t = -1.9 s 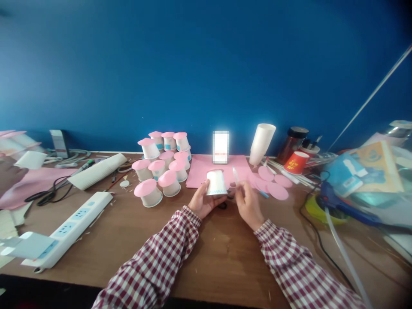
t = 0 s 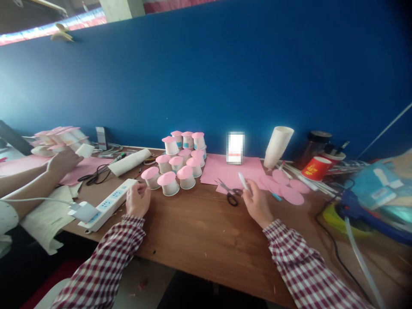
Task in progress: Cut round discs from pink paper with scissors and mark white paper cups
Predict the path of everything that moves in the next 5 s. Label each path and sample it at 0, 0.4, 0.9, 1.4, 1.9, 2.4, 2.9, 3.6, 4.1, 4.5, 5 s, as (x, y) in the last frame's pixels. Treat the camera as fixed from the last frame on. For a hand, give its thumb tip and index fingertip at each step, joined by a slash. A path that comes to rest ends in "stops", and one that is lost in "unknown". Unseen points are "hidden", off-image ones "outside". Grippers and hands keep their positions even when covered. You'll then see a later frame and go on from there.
white marker pen: (244, 182) (243, 182) (242, 182) (242, 183) (244, 182) (249, 178) (247, 179) (264, 178) (271, 183) (261, 184) (264, 183)
left hand: (151, 187)/(146, 185) (168, 188)/(163, 194) (165, 186)/(149, 180) unknown
right hand: (246, 189)/(242, 180) (246, 190)/(242, 181) (244, 190)/(241, 181) (245, 190)/(241, 181) (246, 189)/(242, 181) (250, 184)/(248, 180) (246, 183)/(245, 179) (261, 181)/(260, 180) (276, 185)/(274, 183) (266, 184)/(259, 179) (272, 184)/(266, 181)

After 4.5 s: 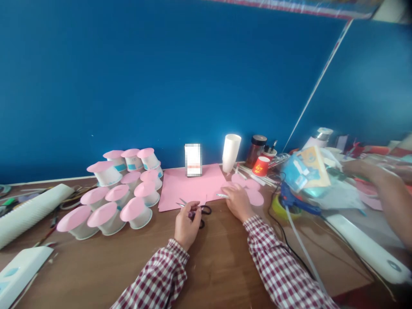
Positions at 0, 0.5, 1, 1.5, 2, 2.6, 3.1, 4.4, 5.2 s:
white marker pen: (223, 196) (226, 193) (228, 191) (218, 205) (213, 212) (180, 196) (175, 195) (185, 194) (217, 195)
black-handled scissors: (198, 211) (198, 211) (198, 211) (198, 211) (198, 211) (196, 214) (197, 214) (215, 201) (212, 210)
left hand: (200, 209)/(199, 203) (200, 209)/(199, 203) (201, 210)/(200, 204) (208, 216)/(207, 206) (208, 219)/(210, 212) (186, 203)/(185, 196) (181, 202)/(181, 196) (192, 204)/(191, 197) (205, 214)/(200, 198)
right hand: (228, 195)/(221, 191) (233, 193)/(228, 190) (227, 192)/(222, 182) (209, 206)/(205, 195) (203, 214)/(199, 200) (201, 214)/(201, 208) (198, 224)/(202, 214) (218, 205)/(220, 201) (217, 200)/(214, 201)

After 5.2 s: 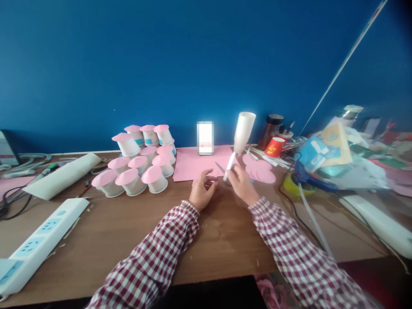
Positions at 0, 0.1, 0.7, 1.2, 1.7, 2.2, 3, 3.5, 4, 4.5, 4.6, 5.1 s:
white marker pen: (229, 167) (242, 159) (249, 170) (229, 174) (232, 169) (228, 173) (227, 175) (227, 177) (226, 178) (251, 171) (258, 173) (264, 174)
small blue marker cap: hidden hidden hidden (221, 180) (212, 175) (206, 172) (212, 175) (212, 176) (212, 178) (240, 166) (251, 167) (258, 166)
black-handled scissors: (225, 173) (225, 173) (225, 173) (225, 173) (225, 173) (225, 173) (225, 173) (225, 173) (225, 173) (225, 173) (225, 173) (217, 171)
left hand: (217, 183)/(213, 170) (216, 182)/(212, 170) (216, 182)/(215, 175) (225, 188)/(221, 182) (213, 176)/(208, 174) (204, 171)/(203, 170) (209, 174)/(209, 173) (209, 173)/(210, 176) (210, 174)/(209, 176) (195, 170)/(195, 167) (198, 174)/(196, 170) (204, 185)/(200, 179)
right hand: (229, 170)/(226, 172) (241, 166)/(239, 167) (243, 175)/(246, 176) (221, 181)/(225, 186) (236, 169)/(236, 173) (231, 173)/(231, 173) (229, 175)/(229, 176) (226, 179)/(225, 177) (227, 178)/(226, 179) (253, 173)/(251, 169) (256, 176)/(257, 168) (215, 180)/(215, 170)

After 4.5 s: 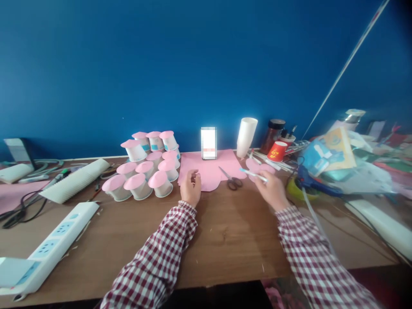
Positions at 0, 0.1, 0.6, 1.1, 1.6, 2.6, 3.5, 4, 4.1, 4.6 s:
white marker pen: (254, 175) (261, 177) (267, 178) stops
small blue marker cap: (243, 170) (254, 171) (261, 169) stops
black-handled scissors: (230, 180) (230, 180) (220, 175) (228, 179) (226, 177) (229, 170) (232, 171) (229, 169) (229, 169) (223, 175)
small piece of pink paper: (210, 182) (210, 182) (210, 182) (209, 182) (210, 180) (205, 175) (206, 170) stops
left hand: (199, 175)/(199, 171) (201, 178)/(200, 174) (208, 188)/(203, 183) (209, 187)/(202, 178) (210, 187)/(209, 174) (210, 178)/(206, 178) (204, 171)/(201, 174) (207, 170)/(206, 172) stops
right hand: (255, 177)/(254, 173) (259, 180)/(260, 172) (219, 184)/(218, 174) (232, 182)/(231, 177) (231, 181)/(233, 176) (228, 173)/(227, 172) (227, 174)/(227, 169) (225, 175)/(225, 168) (224, 176)/(225, 169) (220, 179)/(221, 171)

